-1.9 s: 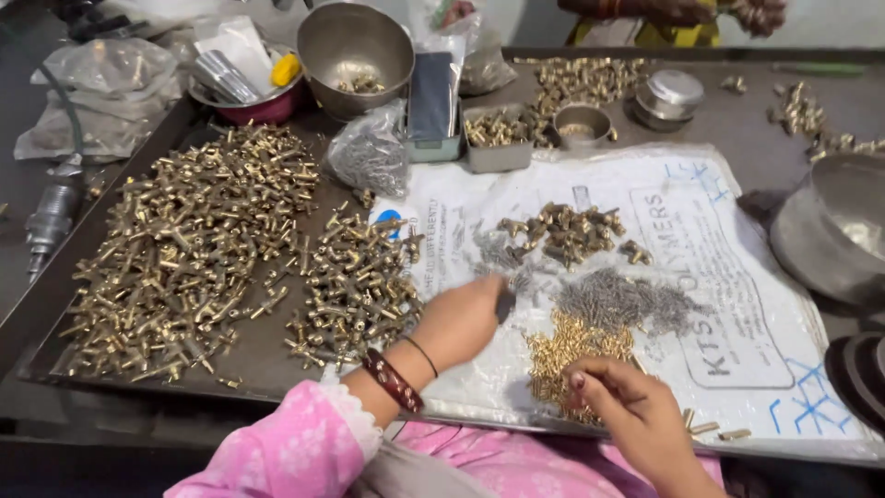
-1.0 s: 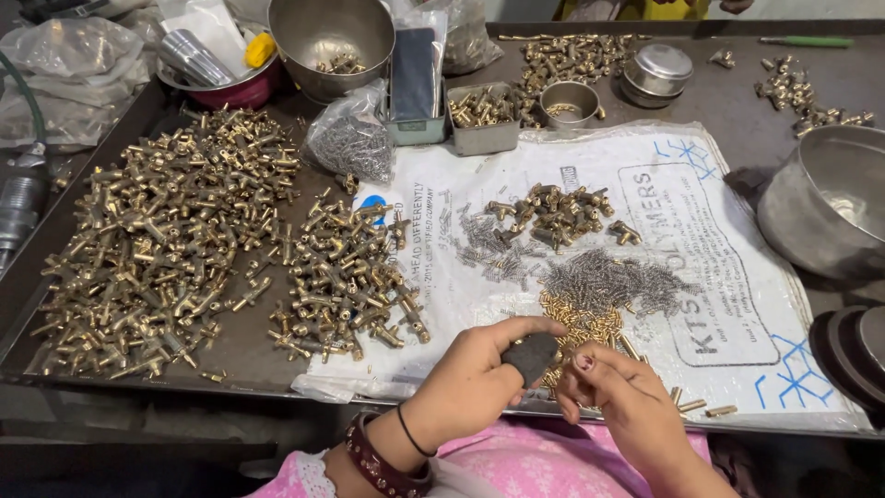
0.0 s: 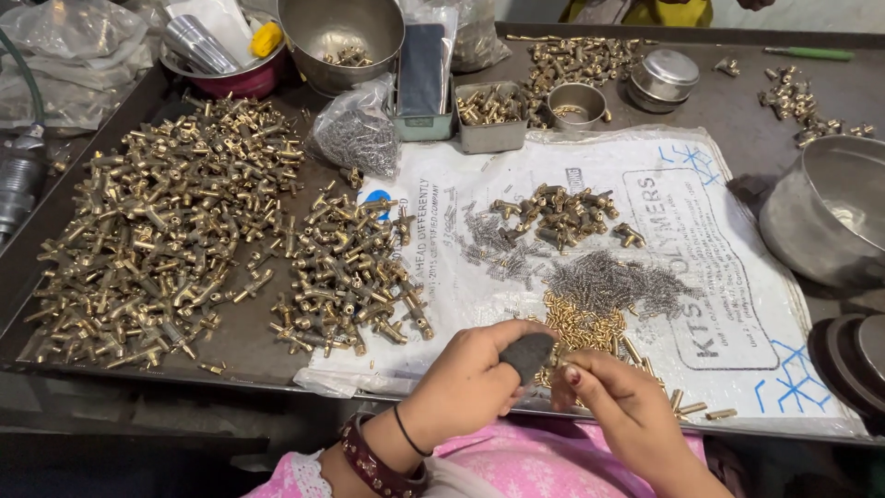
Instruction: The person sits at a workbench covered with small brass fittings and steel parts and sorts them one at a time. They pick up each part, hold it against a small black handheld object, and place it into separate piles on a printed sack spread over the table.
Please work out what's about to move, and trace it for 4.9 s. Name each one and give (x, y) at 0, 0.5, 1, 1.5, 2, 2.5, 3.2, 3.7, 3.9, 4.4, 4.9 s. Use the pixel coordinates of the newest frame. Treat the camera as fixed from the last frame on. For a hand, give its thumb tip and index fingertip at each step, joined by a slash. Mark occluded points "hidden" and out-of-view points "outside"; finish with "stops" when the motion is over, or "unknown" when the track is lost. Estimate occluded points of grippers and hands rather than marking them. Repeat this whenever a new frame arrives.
brass valve fitting: (556, 360) (680, 338) (803, 316) outside outside (797, 345) (521, 360) (524, 361) (526, 358) (518, 347) (530, 360)
left hand: (511, 374)/(556, 341) (525, 385)/(548, 316) (549, 370)/(551, 314) (526, 373)/(547, 328) (529, 381)/(545, 340) (520, 360)/(531, 325) (491, 366)/(527, 346) (498, 359)/(523, 330) (497, 357)/(520, 324) (496, 378)/(528, 330) (504, 362)/(513, 369)
right hand: (577, 377)/(557, 373) (554, 401)/(555, 350) (812, 335)/(831, 308) outside outside (591, 344)/(582, 307) (542, 370)/(539, 380) (545, 355)/(553, 391) (546, 353)/(552, 389) (556, 364)/(550, 396) (547, 376)/(543, 361)

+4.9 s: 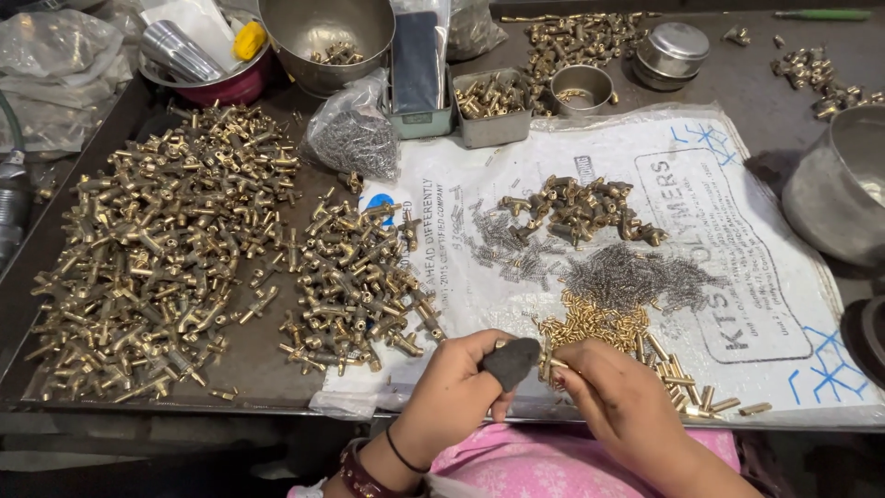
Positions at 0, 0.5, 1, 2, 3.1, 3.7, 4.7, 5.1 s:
left hand: (518, 365)/(528, 371) (492, 397)/(541, 333) (516, 401)/(551, 334) (496, 397)/(537, 330) (168, 343)/(168, 282) (240, 337)/(246, 325) (499, 361)/(508, 350) (518, 250)/(514, 226)
right hand: (563, 377)/(559, 361) (580, 361)/(581, 395) (582, 363)/(579, 396) (574, 369)/(568, 401) (558, 378)/(546, 380) (545, 378)/(534, 373) (526, 379)/(516, 400) (608, 337)/(582, 328)

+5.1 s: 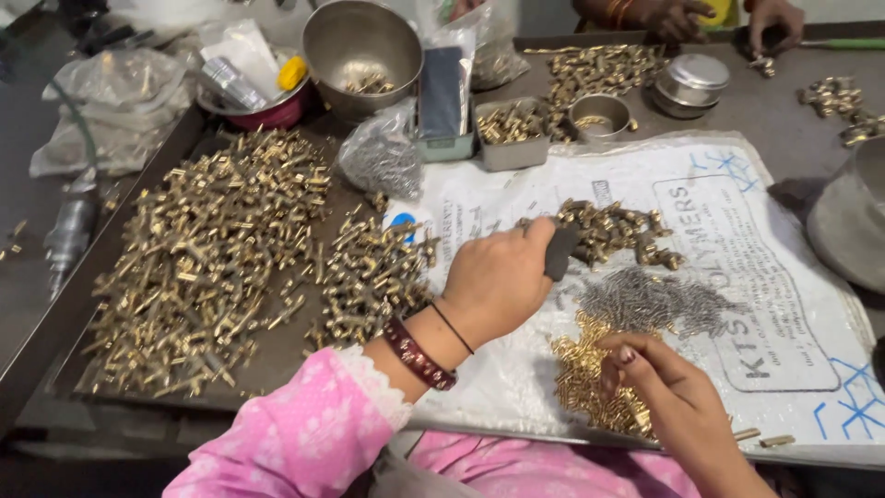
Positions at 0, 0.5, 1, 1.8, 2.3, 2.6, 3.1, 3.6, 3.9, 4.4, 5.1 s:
brass valve fitting: hidden hidden hidden (563, 356) (562, 372) (561, 366) (551, 361) (549, 359) (559, 370) (557, 351) (375, 294)
left hand: (541, 269)/(537, 246) (526, 297)/(522, 295) (522, 291)/(517, 289) (538, 374)/(572, 338) (532, 374)/(549, 367) (521, 374)/(551, 364) (517, 386)/(560, 341) (502, 387)/(547, 330) (530, 366)/(538, 347) (541, 370)/(559, 336) (394, 313)/(386, 284)
right hand: (629, 358)/(603, 349) (643, 345)/(620, 339) (625, 355)/(610, 343) (592, 366)/(579, 388) (578, 384)/(562, 391) (579, 380)/(576, 364) (591, 365)/(586, 391) (585, 375)/(578, 400) (579, 382)/(564, 377) (590, 371)/(577, 389) (591, 378)/(579, 382)

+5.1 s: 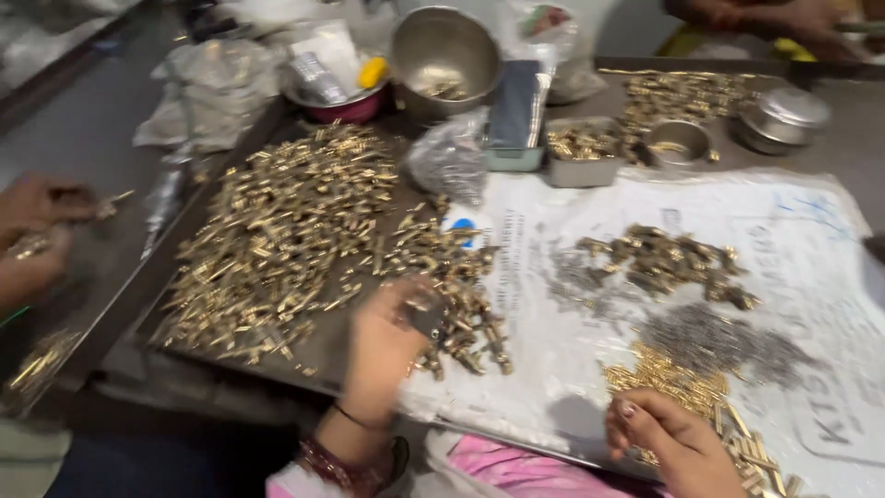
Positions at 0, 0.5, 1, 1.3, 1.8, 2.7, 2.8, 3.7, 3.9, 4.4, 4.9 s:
brass valve fitting: (419, 297) (85, 242) hidden hidden hidden hidden hidden hidden hidden hidden hidden
brass valve fitting: hidden hidden hidden hidden hidden (555, 369) (555, 373) (548, 360) (549, 365) (568, 388) (558, 408)
left hand: (436, 318)/(431, 288) (115, 247)/(85, 242) (523, 284)/(543, 259) (617, 394)/(641, 374) (562, 347)/(580, 329) (562, 392)/(577, 380) (564, 393)/(581, 373) (545, 385)/(575, 369) (553, 390)/(578, 376) (562, 415)/(593, 399) (577, 380)/(580, 412)
right hand: (631, 411)/(617, 413) (628, 404)/(615, 406) (631, 412)/(620, 411) (657, 299)/(660, 287) (646, 279)/(653, 265) (589, 326)/(584, 308) (587, 357)/(577, 346) (713, 402)/(721, 387) (700, 406)/(710, 394) (603, 376)/(593, 363) (592, 395)/(581, 376)

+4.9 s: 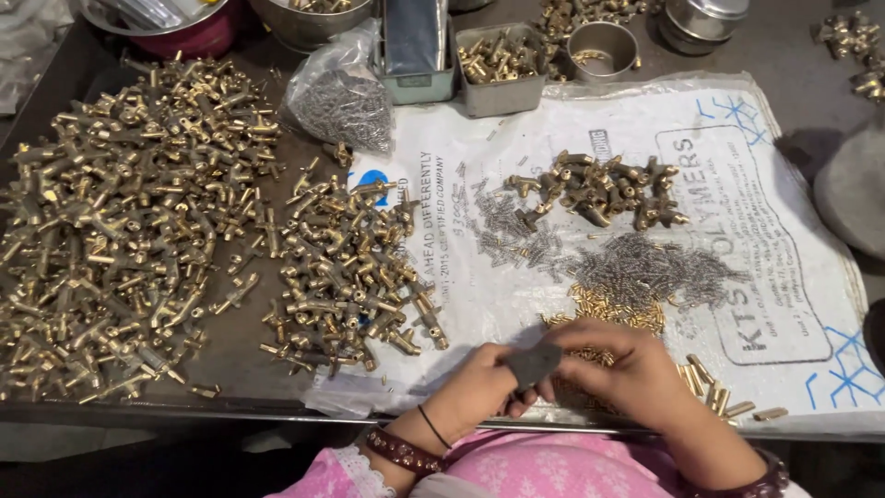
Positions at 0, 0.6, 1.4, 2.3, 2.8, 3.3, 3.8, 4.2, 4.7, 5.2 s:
brass valve fitting: (526, 389) (512, 364) (510, 367) (502, 351) hidden hidden hidden hidden hidden hidden
brass valve fitting: hidden hidden hidden hidden hidden (538, 257) (521, 344) (509, 355) (560, 322) (569, 257)
left hand: (543, 356)/(548, 388) (512, 334)/(527, 361) (510, 328)/(528, 357) (495, 310)/(515, 332) (521, 350)/(536, 351) (518, 351)/(523, 311) (519, 372)/(535, 342) (527, 377)/(537, 363) (563, 354)/(589, 323) (588, 274)/(601, 263)
right hand: (563, 375)/(549, 356) (549, 326)/(543, 310) (536, 363)/(535, 347) (526, 346)/(523, 335) (548, 293)/(541, 282) (564, 250)/(551, 240) (558, 272)/(556, 260) (572, 321)/(560, 299) (679, 314)/(670, 297) (679, 344)/(682, 324)

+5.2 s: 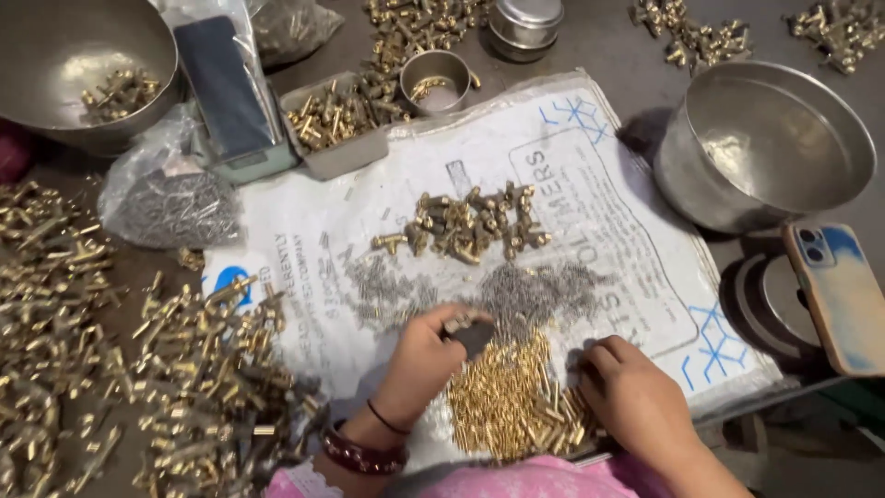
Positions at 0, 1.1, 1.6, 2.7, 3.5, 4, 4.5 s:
brass valve fitting: (459, 324) (453, 396) (435, 402) (462, 392) (455, 391) (515, 368) (491, 374)
left hand: (480, 338)/(492, 322) (452, 377)/(470, 384) (437, 377)/(457, 377) (460, 372)/(480, 379) (475, 401)/(484, 384) (522, 389)/(538, 376) (507, 389)/(512, 375)
right hand: (584, 381)/(584, 356) (489, 307)/(483, 293) (496, 319)/(488, 303) (567, 250)/(576, 236) (602, 304)/(603, 287) (599, 330)/(594, 313) (522, 359)/(513, 346)

